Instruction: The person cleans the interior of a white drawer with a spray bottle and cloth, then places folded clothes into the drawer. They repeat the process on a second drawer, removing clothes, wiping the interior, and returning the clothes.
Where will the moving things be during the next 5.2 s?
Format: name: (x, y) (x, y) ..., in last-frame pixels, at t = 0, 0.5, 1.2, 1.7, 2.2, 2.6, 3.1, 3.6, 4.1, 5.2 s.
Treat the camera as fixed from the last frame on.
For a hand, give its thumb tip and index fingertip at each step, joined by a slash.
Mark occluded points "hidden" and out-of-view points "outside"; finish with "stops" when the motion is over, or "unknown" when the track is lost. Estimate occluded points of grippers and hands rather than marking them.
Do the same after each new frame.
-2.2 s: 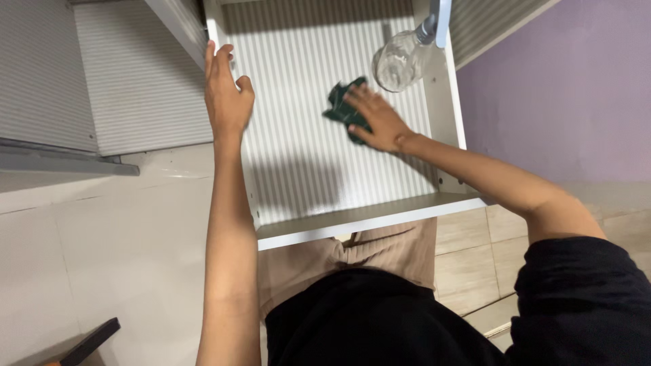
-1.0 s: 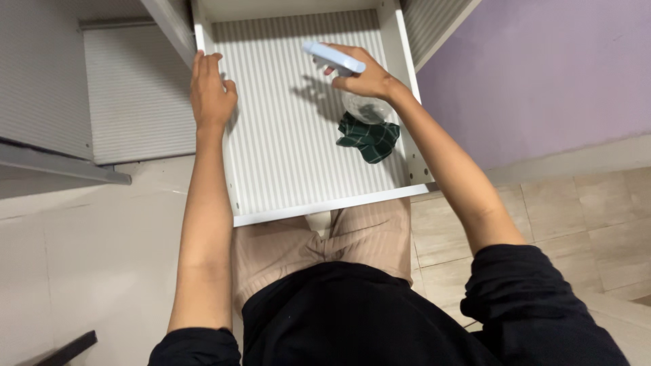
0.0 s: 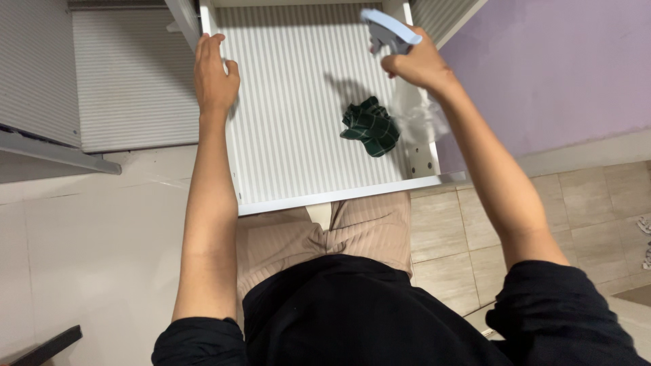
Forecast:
dark green checked cloth: (370, 126) (370, 126) (353, 97) (314, 55) (272, 69) (280, 92) (257, 94) (240, 48) (245, 34) (305, 48)
clear spray bottle with light blue trigger: (412, 100) (299, 129) (297, 142) stops
left hand: (224, 62)/(220, 36) (221, 63)/(217, 39) (230, 69)/(223, 43) (230, 72)/(224, 49) (228, 71)/(221, 46) (228, 69)/(220, 44) (226, 70)/(217, 45) (223, 76)/(214, 41) stops
right hand: (388, 62)/(378, 46) (282, 127)/(277, 80) (354, 105)/(342, 82) (313, 67)/(314, 50) (275, 85)/(267, 63) (290, 106)/(273, 94) (268, 115)/(246, 99) (227, 62)/(225, 37) (234, 43)/(238, 19) (306, 63)/(300, 40)

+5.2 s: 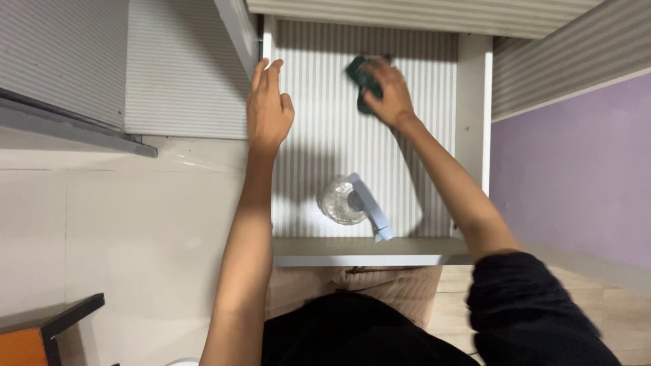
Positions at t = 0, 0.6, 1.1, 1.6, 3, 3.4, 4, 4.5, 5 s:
dark green checked cloth: (370, 83) (392, 81) (420, 78) (420, 88) (393, 91) (430, 59) (409, 64) (413, 84) (411, 100)
right hand: (365, 94)/(364, 67) (379, 88)/(385, 62) (407, 79)/(415, 58) (411, 93)/(420, 67) (390, 102)/(391, 74) (419, 55)/(431, 42) (395, 68)/(412, 42) (401, 95)/(408, 68) (395, 108)/(408, 78)

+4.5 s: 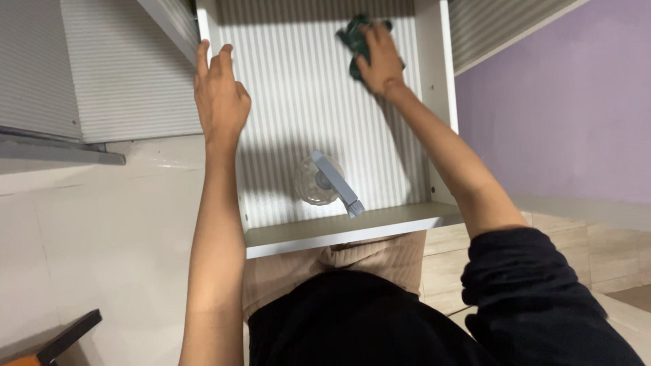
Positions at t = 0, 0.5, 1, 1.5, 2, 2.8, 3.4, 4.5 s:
dark green checked cloth: (366, 46) (368, 64) (362, 77) (336, 83) (322, 113) (363, 96) (361, 111) (355, 109)
left hand: (225, 86)/(226, 50) (224, 87)/(225, 52) (224, 85)/(224, 51) (225, 85)/(224, 50) (230, 76)/(232, 42) (368, 126)/(381, 88) (361, 137)/(374, 103) (359, 134)/(366, 98)
right hand: (356, 60)/(359, 29) (353, 75)/(360, 41) (348, 86)/(355, 49) (332, 100)/(328, 64) (334, 124)/(326, 87) (398, 64)/(402, 32) (409, 56)/(417, 20) (409, 55)/(420, 24)

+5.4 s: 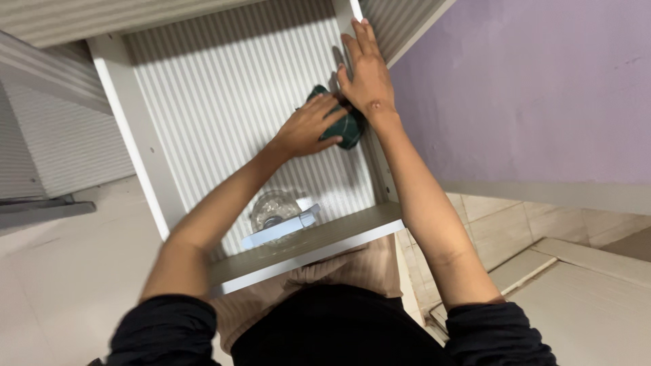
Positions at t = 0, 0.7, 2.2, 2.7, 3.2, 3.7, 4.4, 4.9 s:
dark green checked cloth: (334, 118) (325, 164) (261, 109) (235, 106) (245, 122) (246, 115) (242, 128) (248, 152)
left hand: (341, 144)/(348, 108) (320, 181)/(335, 157) (272, 129)/(266, 94) (249, 121)/(236, 87) (215, 108)/(202, 84) (197, 94)/(195, 80) (170, 105)/(165, 90) (167, 99)/(160, 88)
right hand: (345, 67)/(346, 38) (346, 66)/(346, 40) (344, 69)/(344, 48) (341, 68)/(340, 46) (270, 150)/(246, 112) (255, 130)/(242, 106) (247, 149)/(224, 133) (261, 167)/(235, 158)

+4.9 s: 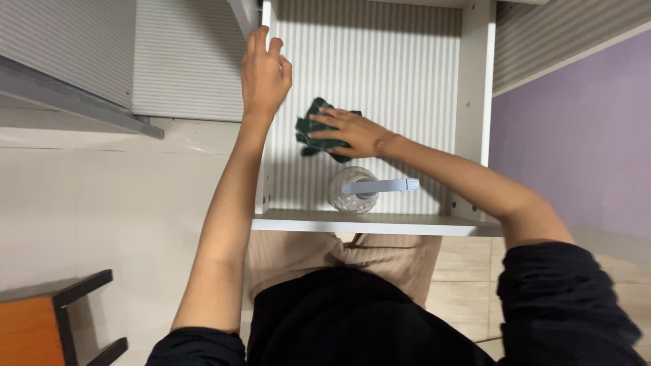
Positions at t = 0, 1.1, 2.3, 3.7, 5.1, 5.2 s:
dark green checked cloth: (325, 130) (308, 102) (353, 134) (401, 117) (304, 174) (320, 182)
clear spray bottle with light blue trigger: (355, 189) (355, 189) (355, 189) (334, 79) (323, 61) (325, 62)
left hand: (279, 57)/(277, 46) (278, 56)/(276, 47) (279, 56)/(276, 48) (332, 112)/(317, 50) (332, 82)/(292, 43) (331, 83)/(293, 44)
right hand: (331, 148)/(311, 131) (313, 122)/(293, 102) (360, 152)/(341, 133) (399, 136)/(389, 108) (315, 191)/(286, 188) (334, 200)/(307, 199)

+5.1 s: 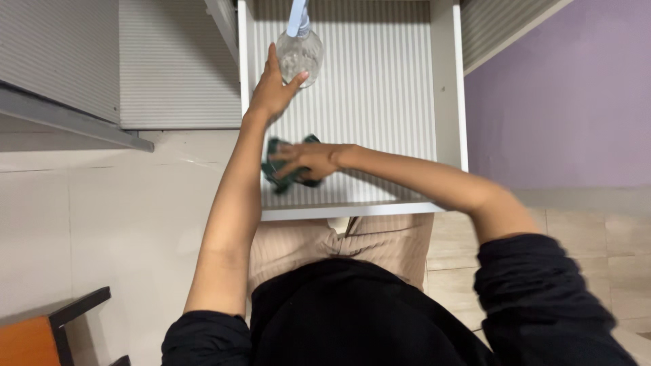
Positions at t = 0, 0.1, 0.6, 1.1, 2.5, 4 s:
dark green checked cloth: (291, 164) (307, 171) (304, 167) (317, 157) (364, 171) (361, 83)
left hand: (309, 74)/(270, 42) (309, 75)/(271, 44) (308, 76)/(271, 50) (307, 75)/(277, 63) (305, 73)/(274, 53) (321, 53)/(296, 11)
right hand: (303, 180)/(275, 179) (322, 187)/(296, 188) (314, 182)/(289, 179) (329, 171)/(302, 169) (380, 182)/(350, 181) (373, 82)/(367, 60)

